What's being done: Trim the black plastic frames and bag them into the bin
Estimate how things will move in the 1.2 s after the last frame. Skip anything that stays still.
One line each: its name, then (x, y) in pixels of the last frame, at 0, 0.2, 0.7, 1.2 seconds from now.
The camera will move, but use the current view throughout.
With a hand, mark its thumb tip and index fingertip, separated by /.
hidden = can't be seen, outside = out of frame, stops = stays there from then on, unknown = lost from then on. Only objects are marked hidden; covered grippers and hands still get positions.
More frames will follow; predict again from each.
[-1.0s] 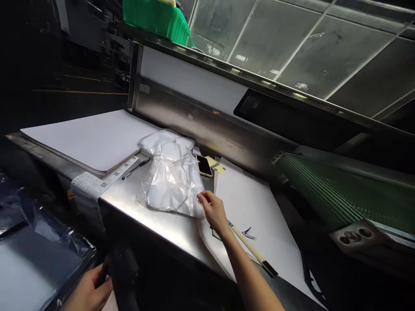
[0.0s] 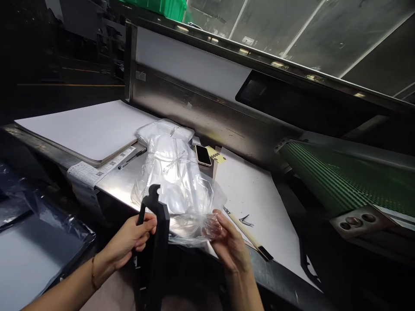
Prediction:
black plastic frame: (150, 255) (159, 271) outside outside
clear plastic bag: (191, 216) (234, 204) (193, 286) outside
left hand: (156, 218)/(154, 225) (154, 231)/(160, 236) (154, 302)/outside (118, 305)/outside
right hand: (223, 211)/(224, 217) (255, 209)/(257, 223) outside outside

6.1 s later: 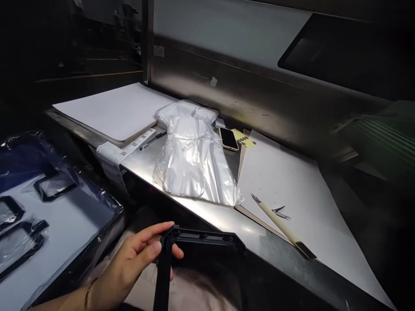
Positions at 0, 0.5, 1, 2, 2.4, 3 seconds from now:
black plastic frame: (202, 272) (180, 261) (166, 253) (179, 267) (174, 283) (141, 302)
clear plastic bag: hidden hidden hidden (206, 225) (219, 238) (209, 280)
left hand: (161, 240)/(172, 224) (135, 235)/(144, 221) (133, 261)/(153, 237) (195, 257)/(187, 258) (183, 272)/(166, 271) (146, 258)/(154, 242)

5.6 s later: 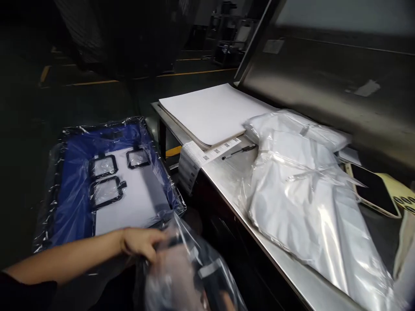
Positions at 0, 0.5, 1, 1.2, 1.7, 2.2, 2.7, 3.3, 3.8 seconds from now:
tied bundle of clear plastic bags: (311, 207) (311, 207) (311, 207) (302, 196) (300, 196) (301, 139) (306, 146) (322, 148) (322, 148)

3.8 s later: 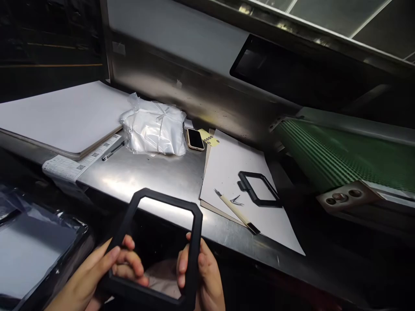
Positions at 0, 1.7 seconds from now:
black plastic frame: (156, 249) (150, 235)
small metal clippers: (236, 200) (208, 216)
left hand: (122, 239)/(133, 237) (140, 286)/(155, 255)
right hand: (203, 251)/(189, 235) (215, 219)/(211, 208)

